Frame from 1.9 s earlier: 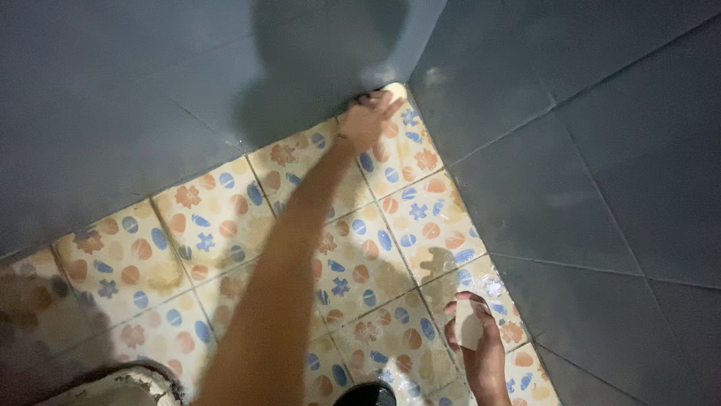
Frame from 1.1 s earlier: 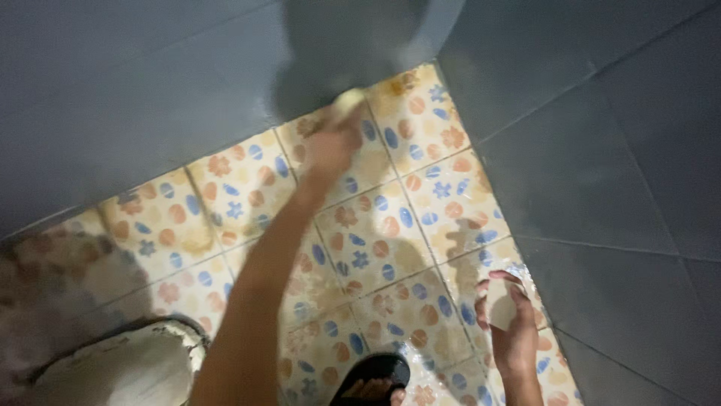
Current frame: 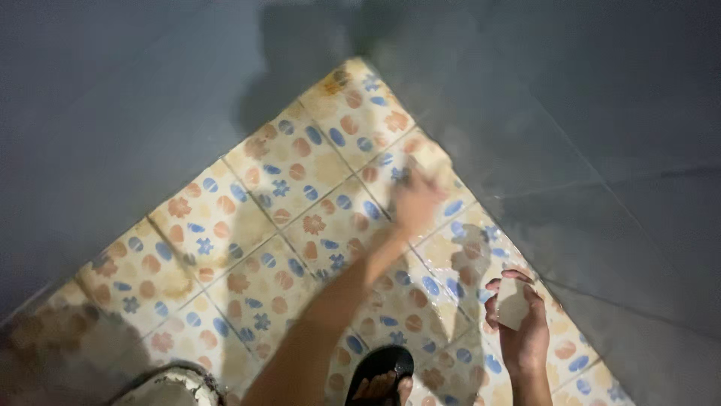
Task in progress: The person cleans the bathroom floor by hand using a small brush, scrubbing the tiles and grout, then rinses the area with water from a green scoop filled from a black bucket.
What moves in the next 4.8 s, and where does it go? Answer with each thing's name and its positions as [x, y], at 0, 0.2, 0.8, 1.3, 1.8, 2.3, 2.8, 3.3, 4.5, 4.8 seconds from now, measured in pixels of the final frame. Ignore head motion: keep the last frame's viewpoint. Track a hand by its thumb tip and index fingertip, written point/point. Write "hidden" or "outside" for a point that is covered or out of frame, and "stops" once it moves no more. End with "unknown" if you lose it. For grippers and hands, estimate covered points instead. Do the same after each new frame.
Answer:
cream scrub brush: [428, 171] [378, 98] [502, 252] [615, 393] [568, 348] outside outside [602, 389] [509, 363] [360, 172]
white soap bar: [511, 302] [519, 326] outside outside outside outside outside outside [564, 404] [553, 391]
left hand: [428, 175]/[415, 169] [393, 124]/[381, 99] [486, 259]/[513, 256] [587, 388]/outside [541, 342]/[565, 355] outside outside [575, 392]/[601, 393] [486, 340]/[481, 333] [381, 205]/[372, 196]
right hand: [527, 290]/[506, 277] [536, 315]/[511, 301] outside outside outside outside outside outside [592, 384]/[587, 391] [569, 365]/[567, 376]

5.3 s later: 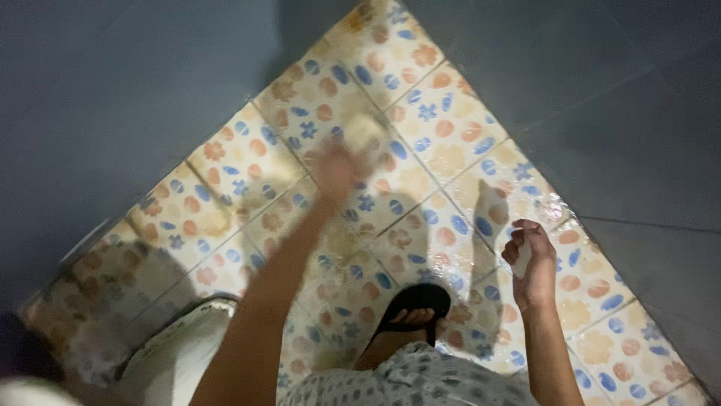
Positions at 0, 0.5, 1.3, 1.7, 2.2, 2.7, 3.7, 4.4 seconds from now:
cream scrub brush: [359, 135] [438, 149] [335, 22] [217, 129] outside [358, 62] [497, 234] [340, 49]
white soap bar: [522, 255] [469, 210] [490, 218] [484, 212] [495, 220] [538, 248] [620, 313] [348, 118]
left hand: [363, 170]/[343, 151] [417, 150]/[431, 133] [330, 87]/[336, 35] [229, 159]/[232, 127] [392, 44]/outside [372, 106]/[366, 95] [475, 236]/[481, 206] [338, 77]/[352, 63]
right hand: [528, 227]/[517, 228] [492, 181]/[456, 181] [512, 190]/[478, 190] [503, 184]/[471, 187] [514, 192]/[480, 195] [558, 219]/[530, 222] [616, 310]/[611, 290] [359, 119]/[369, 120]

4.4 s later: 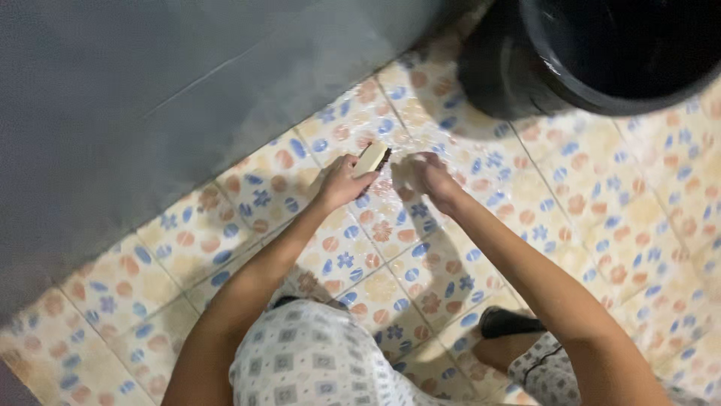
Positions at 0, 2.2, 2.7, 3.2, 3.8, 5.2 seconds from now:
cream scrub brush: [371, 160] [335, 206] stops
right hand: [420, 159]/[416, 153] [413, 27]/[411, 28] outside [432, 5]/[415, 22] [699, 100]/[649, 79] [616, 166]/[613, 120]

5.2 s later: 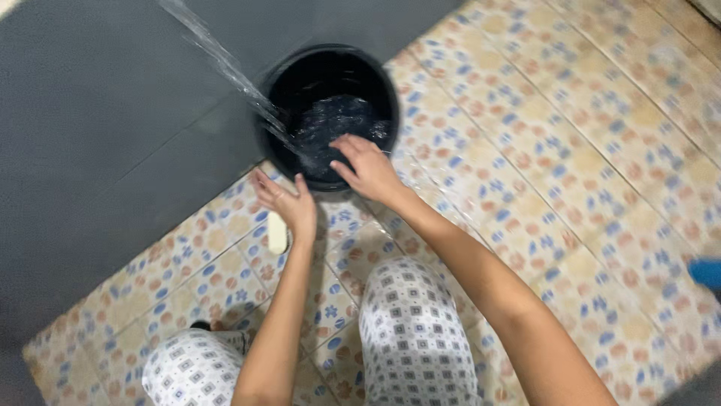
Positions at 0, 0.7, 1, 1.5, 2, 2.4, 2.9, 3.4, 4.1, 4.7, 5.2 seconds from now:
green water scoop: hidden hidden hidden outside outside outside outside [230, 201] [344, 108] [366, 132] [382, 120]
black bucket: [328, 118] [352, 109] [355, 102] [355, 103] [355, 103] [355, 103] [355, 103] [355, 103] [338, 108] [330, 110] [325, 101]
left hand: [298, 175]/[286, 165] [292, 152]/[265, 141] [276, 178]/[245, 172] outside outside outside outside [193, 298]/[205, 300] [338, 136]/[335, 138] [336, 125]/[335, 124] [314, 115]/[313, 134]
right hand: [335, 168]/[336, 147] [302, 180]/[307, 160] [306, 180]/[314, 162] [303, 181]/[288, 149] [201, 310]/[171, 306] outside [186, 339]/[153, 337] [336, 140]/[345, 121] [347, 142]/[354, 146] [346, 141]/[355, 150] [375, 165]/[368, 165]

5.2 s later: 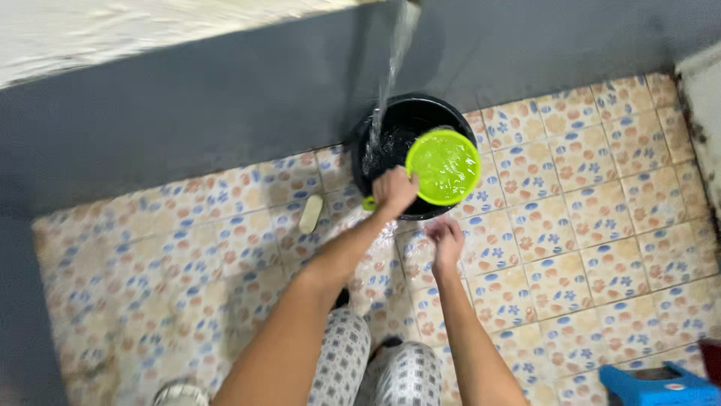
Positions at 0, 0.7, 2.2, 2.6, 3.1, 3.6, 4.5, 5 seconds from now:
green water scoop: [442, 167] [293, 181] [34, 189] [219, 222] [400, 173] [382, 175] [388, 179] [425, 160]
left hand: [417, 172]/[406, 181] [196, 236]/[217, 248] outside [63, 339]/[113, 352] [403, 234]/[404, 256] [393, 181]/[382, 189] [406, 188]/[401, 186] [412, 163]/[412, 172]
right hand: [440, 223]/[434, 219] [383, 315]/[370, 310] [34, 354]/[42, 353] [248, 294]/[242, 294] [502, 132]/[468, 143] [409, 46]/[391, 63] [452, 144]/[444, 155] [466, 153]/[457, 155]

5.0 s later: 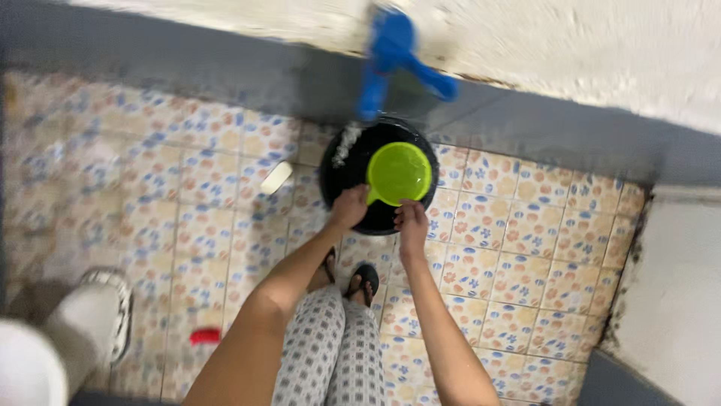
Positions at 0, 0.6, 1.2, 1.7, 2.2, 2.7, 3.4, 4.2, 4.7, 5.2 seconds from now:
green water scoop: [399, 174] [263, 277] outside outside outside outside outside outside [181, 267] [276, 247]
left hand: [367, 188]/[366, 193] [231, 341]/[248, 338] outside outside outside outside outside outside [135, 245]/[126, 237] [228, 233]/[216, 233]
right hand: [407, 206]/[400, 203] [368, 228]/[357, 222] outside outside outside outside outside outside outside outside

